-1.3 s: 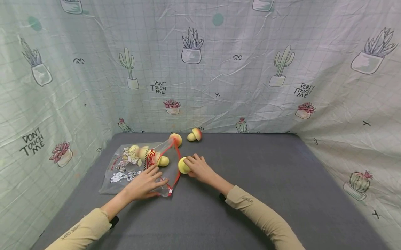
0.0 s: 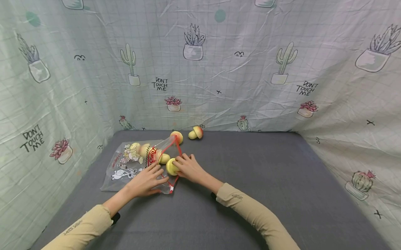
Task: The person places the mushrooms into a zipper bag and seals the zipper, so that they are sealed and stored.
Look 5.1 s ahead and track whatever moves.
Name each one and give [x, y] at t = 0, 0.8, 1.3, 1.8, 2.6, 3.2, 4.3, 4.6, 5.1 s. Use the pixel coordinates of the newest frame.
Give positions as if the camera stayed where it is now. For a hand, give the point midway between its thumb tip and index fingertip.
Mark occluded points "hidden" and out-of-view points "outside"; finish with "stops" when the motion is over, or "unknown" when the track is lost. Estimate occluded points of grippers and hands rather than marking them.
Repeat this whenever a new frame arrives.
yellow toy mushroom: [174, 167] [170, 168] [171, 170] [172, 170] [170, 169] [166, 165] [165, 166] [165, 167] [162, 167]

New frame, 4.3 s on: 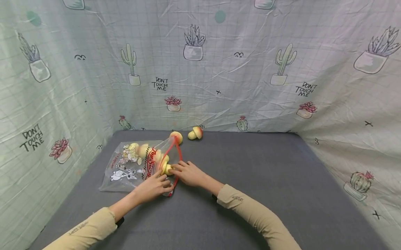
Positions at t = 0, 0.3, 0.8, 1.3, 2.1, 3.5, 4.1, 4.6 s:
yellow toy mushroom: [165, 167] [165, 167] [162, 167] [159, 163] [157, 163] [154, 162] stops
left hand: [167, 190] [168, 190] [167, 190] [165, 188] [162, 188] stops
right hand: [171, 175] [171, 175] [167, 174] [164, 173] [164, 174] [161, 174] [167, 172] [180, 161]

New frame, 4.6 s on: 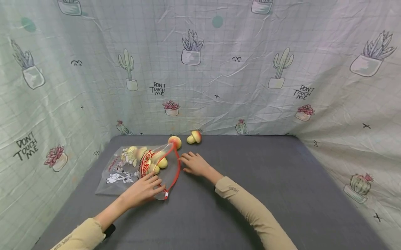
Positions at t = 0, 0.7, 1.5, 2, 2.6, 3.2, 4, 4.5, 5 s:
yellow toy mushroom: [195, 138] [195, 138] [194, 137] [194, 139] [193, 144] [194, 147] [195, 150] [196, 154] [196, 158]
right hand: [179, 166] [189, 151] [192, 141] [192, 142] [189, 147] [190, 148] [189, 153] [190, 155] [190, 158]

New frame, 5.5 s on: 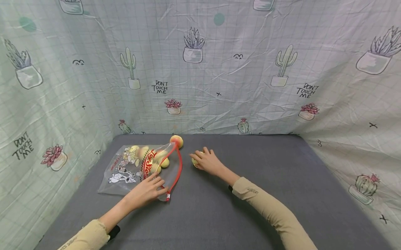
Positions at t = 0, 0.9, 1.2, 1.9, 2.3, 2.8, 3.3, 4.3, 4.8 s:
yellow toy mushroom: [197, 161] [190, 164] [186, 165] [178, 169] [174, 173] [168, 175] [170, 175] [172, 176] [168, 175]
left hand: [162, 192] [164, 199] [166, 198] stops
right hand: [191, 161] [189, 165] [186, 167] [179, 169] [175, 173] [170, 176] [173, 177] [180, 183] [176, 182]

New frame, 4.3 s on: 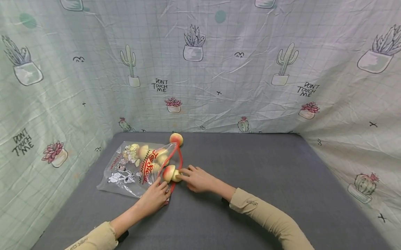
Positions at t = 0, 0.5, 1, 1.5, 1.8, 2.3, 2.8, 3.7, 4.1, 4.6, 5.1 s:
yellow toy mushroom: [172, 174] [168, 173] [166, 172] [164, 171] [162, 171] [160, 170] [159, 169] [156, 168] [156, 168] [154, 166] [153, 166]
left hand: [167, 198] [167, 198] [167, 198] [167, 197] [167, 198] [167, 197] [167, 197] [168, 197] [169, 196] [164, 194] [156, 191]
right hand: [180, 181] [176, 180] [173, 179] [175, 181] [173, 180] [171, 180] [168, 180] [165, 181] stops

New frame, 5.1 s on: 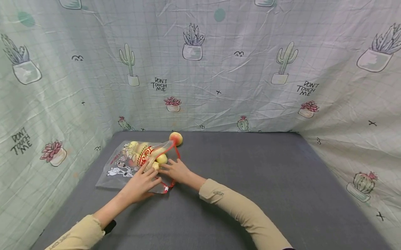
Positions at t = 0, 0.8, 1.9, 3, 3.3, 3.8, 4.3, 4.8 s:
yellow toy mushroom: [176, 139] [176, 139] [176, 139] [174, 139] [175, 139] [179, 141] [180, 143] [181, 146]
right hand: [163, 178] [163, 179] [180, 160] [173, 143] [173, 143] [177, 144] [175, 146] [175, 151]

